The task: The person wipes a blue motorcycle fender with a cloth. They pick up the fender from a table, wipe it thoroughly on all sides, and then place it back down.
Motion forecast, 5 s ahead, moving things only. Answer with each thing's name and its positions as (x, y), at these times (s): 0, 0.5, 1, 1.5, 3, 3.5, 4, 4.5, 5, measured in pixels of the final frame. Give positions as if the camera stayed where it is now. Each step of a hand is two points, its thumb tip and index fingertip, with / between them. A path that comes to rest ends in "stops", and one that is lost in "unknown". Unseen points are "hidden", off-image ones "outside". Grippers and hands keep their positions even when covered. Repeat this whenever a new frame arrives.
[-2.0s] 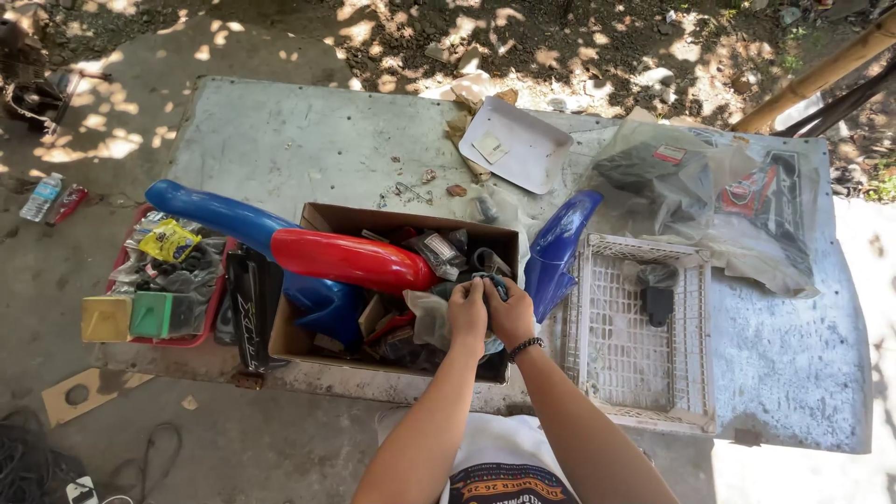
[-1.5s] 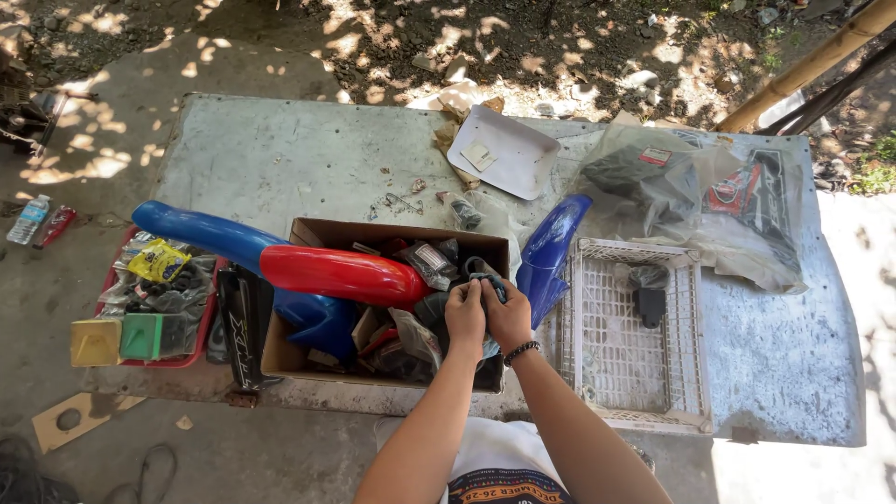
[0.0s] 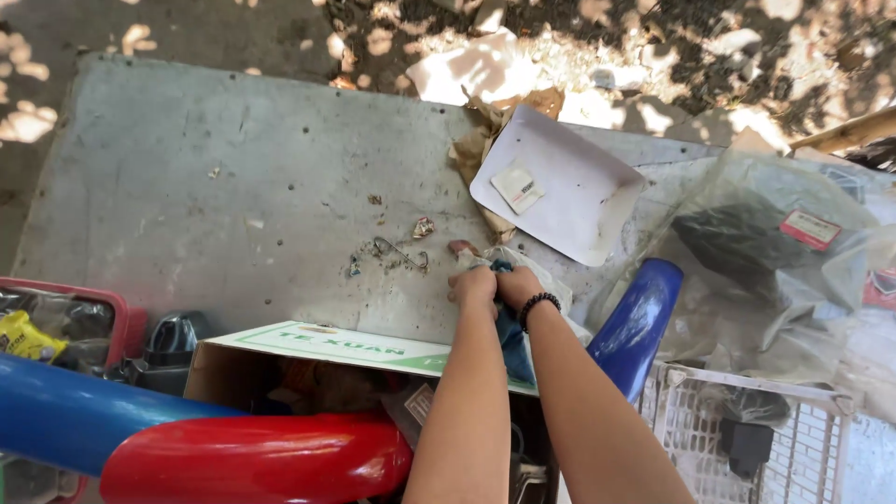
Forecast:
blue-gray cloth rag: (507, 315) (508, 309) (503, 318) outside outside outside outside outside (702, 472)
small part in clear labeled bag: (473, 255) (488, 263) (464, 313) outside outside outside outside stops
left hand: (483, 274)/(455, 282) (487, 267)/(480, 263) (478, 284)/(458, 278) outside outside outside outside outside (715, 477)/(677, 433)
right hand: (495, 271)/(497, 278) (503, 269)/(510, 279) (496, 287)/(508, 285) outside outside outside outside outside (709, 485)/(710, 473)

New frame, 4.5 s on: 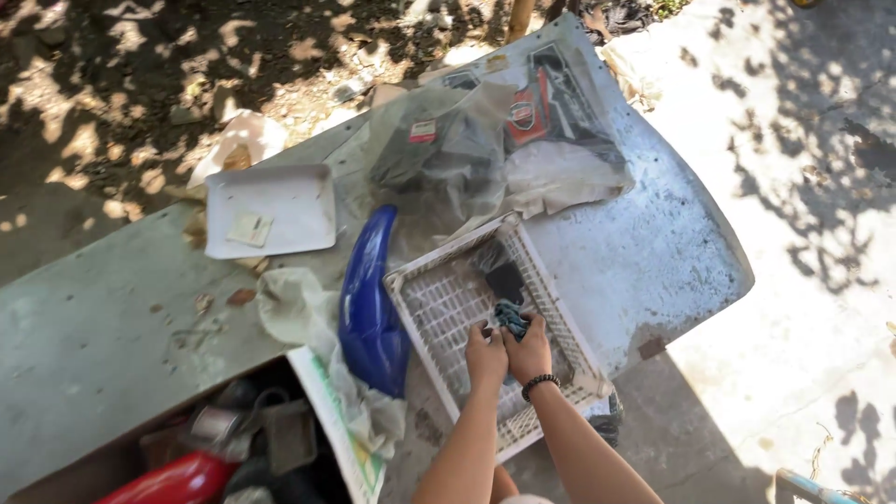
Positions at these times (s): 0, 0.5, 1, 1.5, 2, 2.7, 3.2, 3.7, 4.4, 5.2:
blue-gray cloth rag: (510, 321) (489, 305) (487, 345) (442, 416) (356, 502) outside outside outside outside outside
black plastic bracket part: (505, 281) (505, 281) (473, 316) (408, 407) outside outside outside outside outside outside
left hand: (494, 330)/(485, 323) (487, 303)/(463, 293) (480, 323)/(454, 319) (398, 365)/(411, 377) (245, 494)/(303, 450) outside outside/(248, 486) outside outside outside/(230, 482)
right hand: (507, 329)/(525, 319) (498, 310)/(501, 302) (479, 340)/(490, 326) (442, 395)/(436, 373) (358, 467)/(352, 445) outside outside outside outside outside

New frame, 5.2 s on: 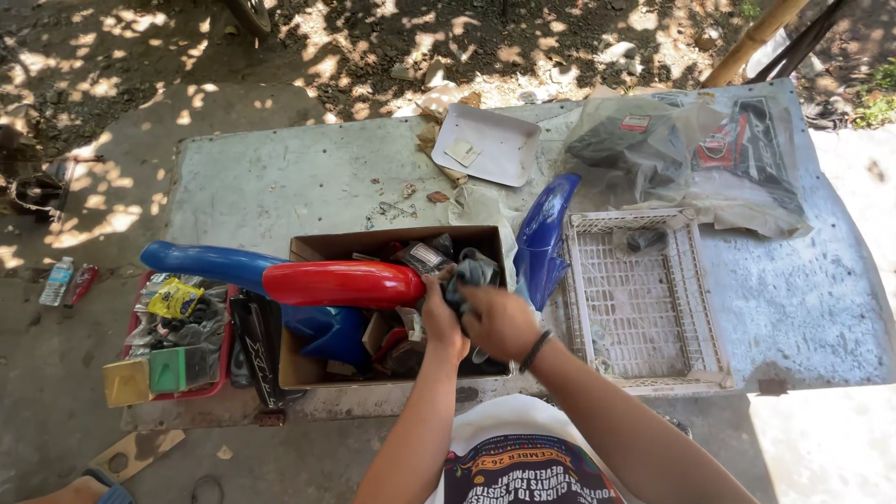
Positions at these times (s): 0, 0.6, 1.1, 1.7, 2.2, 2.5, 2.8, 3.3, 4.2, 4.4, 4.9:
blue-gray cloth rag: (469, 281) (501, 273) (478, 304) (465, 306) (489, 273) (492, 274) (492, 267) (487, 288) (506, 273) (501, 294) (528, 254)
black plastic bracket part: (451, 297) (449, 296) (458, 308) (457, 289) (473, 298) (477, 296) (480, 298) (470, 291) (489, 299) (488, 285) (488, 298)
left hand: (422, 276)/(451, 265) (398, 278)/(436, 259) (419, 271)/(452, 263) (417, 267)/(443, 254) (453, 262)/(480, 253) (461, 261)/(475, 253) (466, 261)/(481, 252) (450, 254)/(482, 251) (470, 262)/(497, 260) (455, 261)/(487, 261) (459, 265)/(477, 269)
right hand: (469, 318)/(462, 297) (498, 294)/(498, 257) (492, 315)/(475, 302) (477, 331)/(460, 315) (489, 284)/(484, 235) (498, 284)/(494, 259) (492, 283)/(491, 258) (497, 303)/(489, 281) (501, 287)/(498, 249) (498, 306)/(504, 296) (518, 255)/(524, 228)

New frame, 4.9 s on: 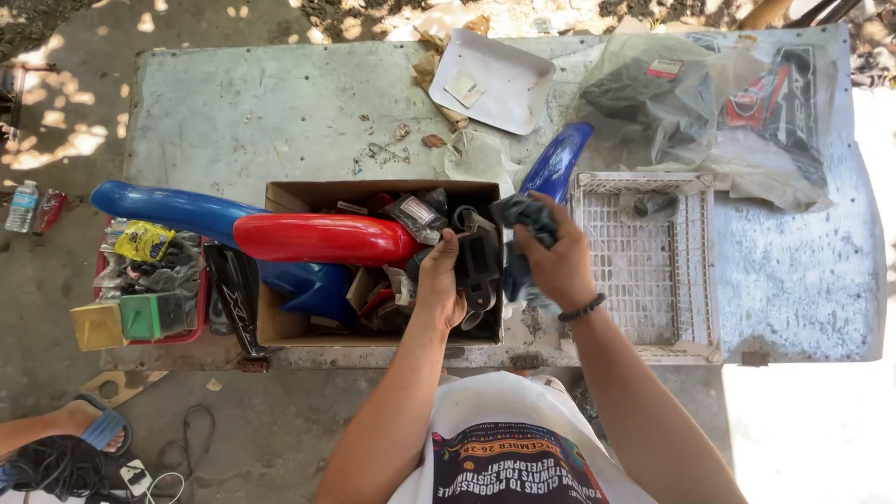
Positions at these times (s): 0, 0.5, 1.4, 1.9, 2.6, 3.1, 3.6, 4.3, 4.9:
blue-gray cloth rag: (524, 228) (465, 235) (460, 250) (471, 300) (455, 301) (477, 320) (497, 268) (608, 258) (610, 220)
black plastic bracket part: (477, 269) (463, 274) (449, 272) (435, 267) (437, 260) (449, 236) (441, 207) stops
dark part in clear bag with red-white label: (654, 204) (654, 204) (654, 204) (654, 204) (654, 204) (654, 204) (654, 204) (654, 204) (608, 194)
left hand: (448, 232)/(468, 236) (433, 234)/(455, 241) (418, 240)/(447, 236) (397, 246)/(428, 236) (405, 238)/(405, 238) (445, 265)/(419, 252) (497, 265)/(479, 250) (601, 237)/(587, 231) (604, 196)/(582, 197)
right hand: (513, 229)/(522, 199) (461, 244)/(469, 249) (453, 259)/(464, 253) (466, 286)/(463, 283) (436, 284)/(429, 268) (463, 252)/(454, 263) (501, 258)/(493, 259) (624, 232)/(610, 239) (625, 196)/(638, 201)

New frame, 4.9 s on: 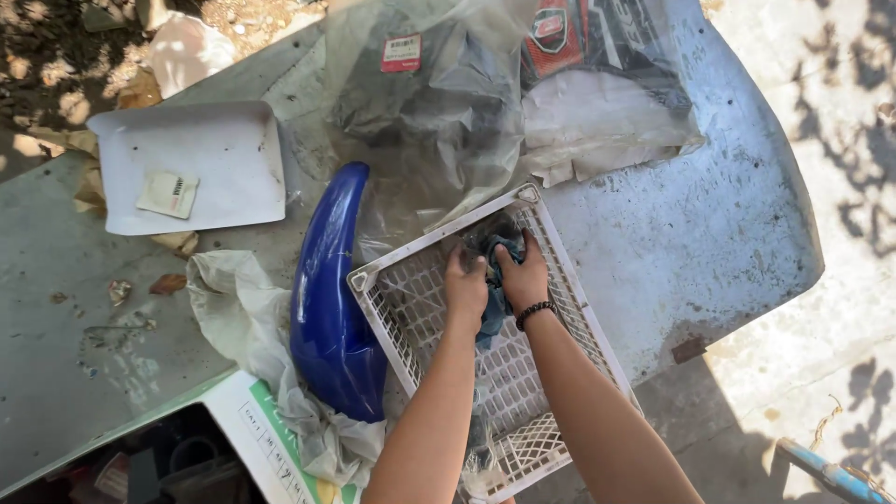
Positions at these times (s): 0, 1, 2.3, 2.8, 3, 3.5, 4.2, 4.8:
blue-gray cloth rag: (498, 277) (451, 448) outside outside outside outside outside outside
dark part in clear bag with red-white label: (480, 245) (429, 412) outside outside outside outside outside outside
left hand: (478, 247)/(455, 243) (446, 423)/(423, 377) outside outside outside outside outside outside
right hand: (503, 240)/(528, 228) (450, 420)/(454, 384) outside outside outside outside outside outside

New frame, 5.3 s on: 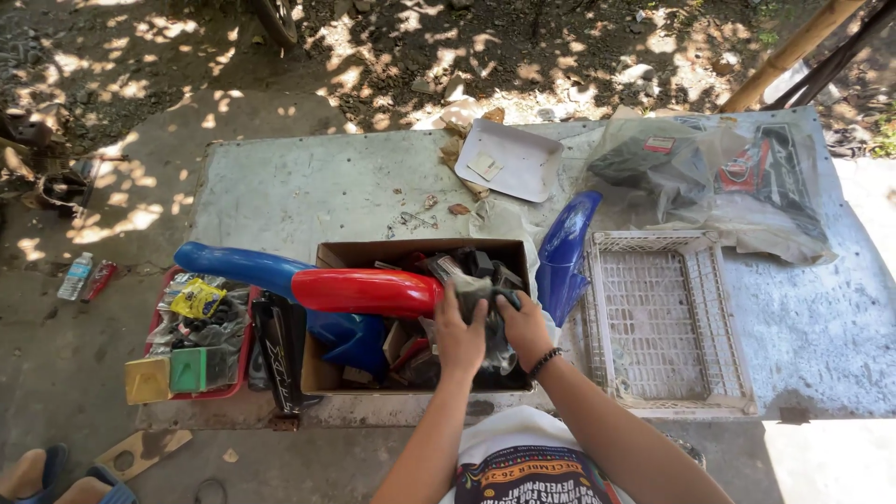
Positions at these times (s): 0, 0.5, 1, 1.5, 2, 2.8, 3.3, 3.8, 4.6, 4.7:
blue-gray cloth rag: (507, 305) (519, 308) (626, 333) (612, 365) (597, 349) (597, 351) (605, 379) (594, 345) (490, 337) (499, 313)
dark part in clear bag with red-white label: (469, 291) (435, 259) stops
small clear plastic packet: hidden hidden (593, 357) (593, 357) (593, 357) (582, 346) (589, 354) (572, 328) (477, 313) (489, 334)
left hand: (485, 299)/(450, 281) (507, 311)/(506, 302) (617, 342)/(599, 333) (605, 381)/(600, 367) (603, 361)/(594, 354) (607, 383)/(607, 375) (601, 387)/(592, 377) (576, 322)/(561, 333) (469, 294)/(485, 291) (479, 288)/(480, 292)
right hand: (504, 297)/(498, 301) (520, 299)/(514, 297) (617, 334)/(634, 332) (614, 364)/(623, 360) (586, 342)/(610, 354) (580, 351)/(604, 371) (597, 371)/(612, 380) (579, 334)/(590, 334) (485, 320)/(483, 319) (491, 296)/(500, 306)

